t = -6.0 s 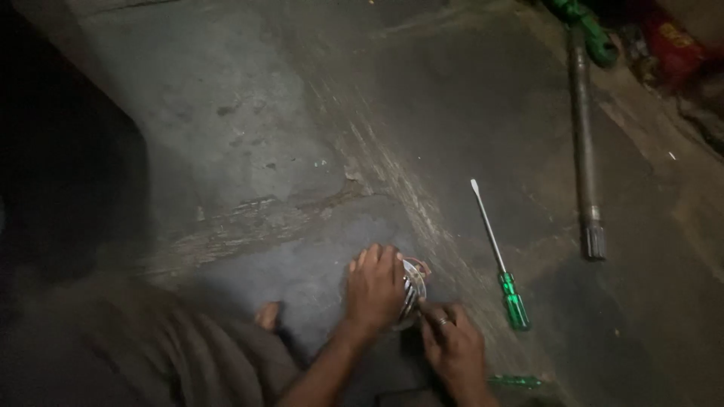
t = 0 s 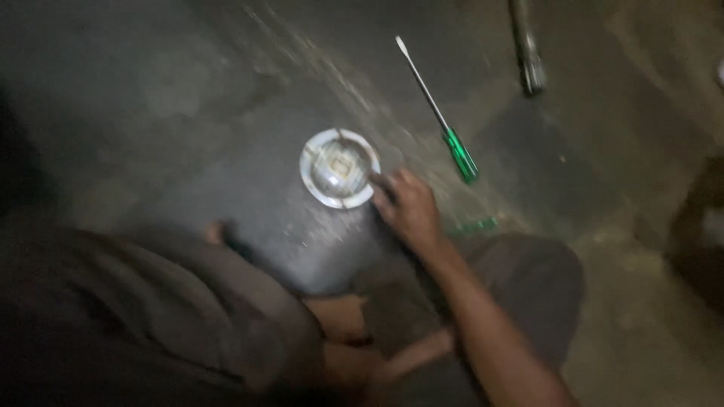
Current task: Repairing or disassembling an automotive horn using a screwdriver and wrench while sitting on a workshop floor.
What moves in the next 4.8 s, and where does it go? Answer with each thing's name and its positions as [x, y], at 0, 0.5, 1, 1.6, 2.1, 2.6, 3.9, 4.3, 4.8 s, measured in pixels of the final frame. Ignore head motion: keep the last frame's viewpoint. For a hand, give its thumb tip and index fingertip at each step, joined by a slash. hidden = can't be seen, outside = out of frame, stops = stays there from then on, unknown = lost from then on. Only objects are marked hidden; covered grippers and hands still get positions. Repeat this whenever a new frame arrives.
round metal automotive horn: [339, 168] [339, 168] [339, 168] [315, 175] [306, 168] [321, 162] [291, 158] [299, 162] [304, 163]
small dark piece of sandpaper: [377, 181] hidden hidden [364, 185] [357, 181] [350, 176] [326, 161] [336, 170] [332, 162]

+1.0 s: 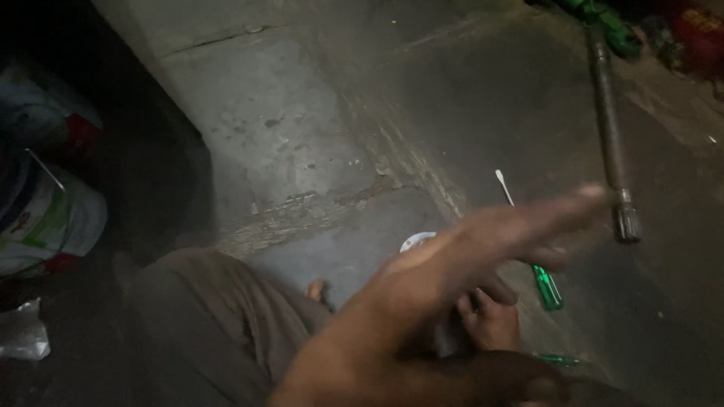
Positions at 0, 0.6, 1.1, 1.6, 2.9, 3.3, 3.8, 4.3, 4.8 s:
round metal automotive horn: [423, 251] [422, 269] [415, 262] [424, 259] [405, 251] [409, 255] [413, 257] [414, 260] [415, 263]
small dark piece of sandpaper: hidden [456, 288] [452, 283] [447, 277] [432, 260] [436, 270] [436, 263] [435, 277] [435, 261]

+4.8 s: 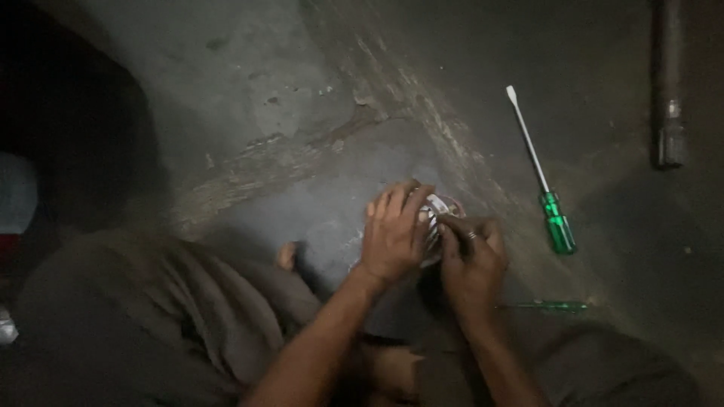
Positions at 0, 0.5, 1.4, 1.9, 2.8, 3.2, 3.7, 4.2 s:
small dark piece of sandpaper: [442, 224] [447, 225] [444, 232] [438, 217] [447, 246] [499, 258] [494, 253] [469, 247]
left hand: [425, 213]/[429, 186] [425, 211]/[434, 190] [430, 214]/[439, 195] [430, 215]/[438, 194] [428, 216]/[439, 196] [464, 268]/[441, 189] [421, 223]/[409, 171] [395, 196]/[420, 202]
right hand: [446, 233]/[448, 221] [443, 228]/[444, 220] [442, 228]/[447, 216] [440, 229]/[442, 216] [449, 254]/[448, 240] [513, 251]/[509, 247] [499, 253]/[500, 245] [477, 248]/[475, 243]

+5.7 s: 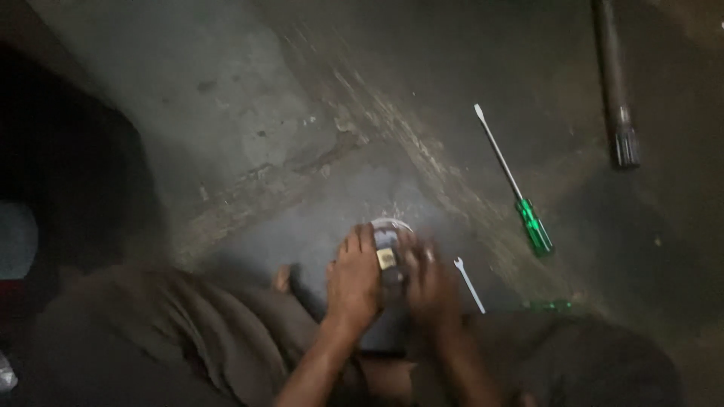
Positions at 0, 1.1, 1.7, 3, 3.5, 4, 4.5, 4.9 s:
round metal automotive horn: [384, 256] [379, 253] [381, 257] [372, 257] [356, 216] [313, 207] [336, 241] [363, 266]
small dark piece of sandpaper: [404, 249] [406, 265] [405, 283] [402, 248] [398, 304] [439, 239] [473, 194] [440, 200]
left hand: [389, 288]/[364, 223] [381, 290]/[382, 221] [388, 290]/[383, 224] [372, 300]/[381, 223] [364, 259]/[332, 178] [323, 257]/[279, 164] [340, 292]/[312, 193] [364, 317]/[354, 222]
right hand: [414, 257]/[419, 246] [413, 266]/[402, 254] [407, 280]/[402, 266] [408, 251]/[407, 246] [405, 290]/[406, 292] [439, 240]/[432, 242] [474, 198]/[456, 206] [440, 202]/[437, 205]

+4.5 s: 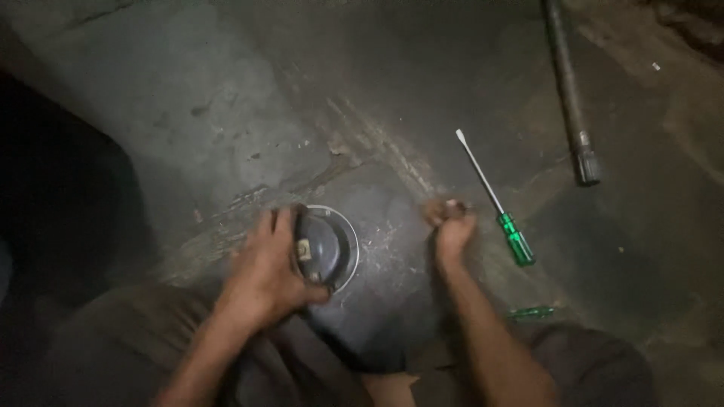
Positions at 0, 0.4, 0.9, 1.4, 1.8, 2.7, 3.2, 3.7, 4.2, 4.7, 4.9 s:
round metal automotive horn: [318, 249] [344, 274] [388, 259] [449, 251] [446, 246] stops
small dark piece of sandpaper: [446, 209] [415, 214] [449, 266] [493, 279] [444, 268] [445, 300] [444, 303] [442, 309] [440, 299] stops
left hand: [322, 298]/[295, 201] [345, 323]/[335, 231] [393, 303]/[383, 227] [455, 288]/[449, 218] [430, 270]/[418, 241] [445, 302]/[449, 294] [443, 303]/[451, 299] [438, 307]/[440, 306] [437, 304]/[435, 297] [436, 300]/[439, 289] [434, 300]/[437, 288]
right hand: [447, 213]/[430, 220] [415, 216]/[413, 220] [465, 268]/[450, 258] [497, 275]/[496, 267] [445, 281]/[447, 276] [451, 309]/[448, 305] [449, 308]/[449, 306] [449, 312]/[446, 311] [454, 306]/[450, 300] [449, 305]/[445, 302] [455, 305]/[448, 298]

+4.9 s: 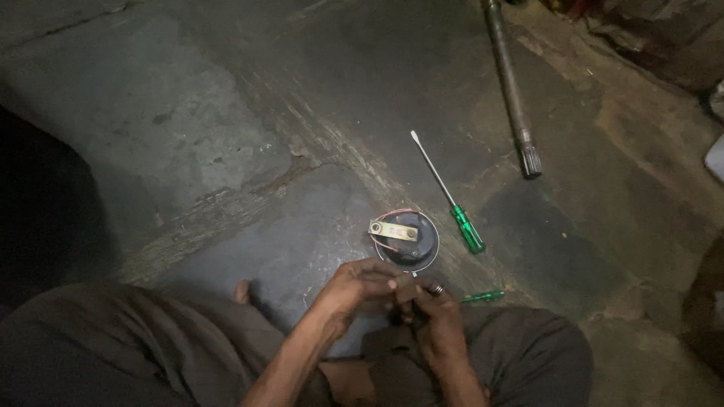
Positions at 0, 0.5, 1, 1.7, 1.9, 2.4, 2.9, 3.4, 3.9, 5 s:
round metal automotive horn: [405, 240] [405, 240] [411, 238] [345, 251] [343, 251] [343, 257] [340, 253] [346, 245] [344, 251] [344, 255]
small dark piece of sandpaper: [405, 287] [399, 282] [438, 280] [404, 274] [377, 240] [358, 257] [360, 261] [362, 245] [360, 266] [356, 277]
left hand: [394, 285]/[397, 275] [386, 280]/[391, 271] [412, 256]/[411, 224] [359, 277]/[355, 220] [352, 284]/[342, 220] [344, 277]/[337, 225] [348, 276]/[340, 223] [351, 273]/[340, 217] [344, 276]/[344, 219] [348, 275]/[344, 222]
right hand: [416, 290]/[410, 285] [410, 286]/[405, 284] [446, 279]/[446, 274] [410, 266]/[413, 259] [383, 238]/[382, 230] [370, 271]/[348, 245] [370, 274]/[351, 246] [367, 269]/[356, 242] [365, 268]/[357, 243] [367, 275]/[354, 252]

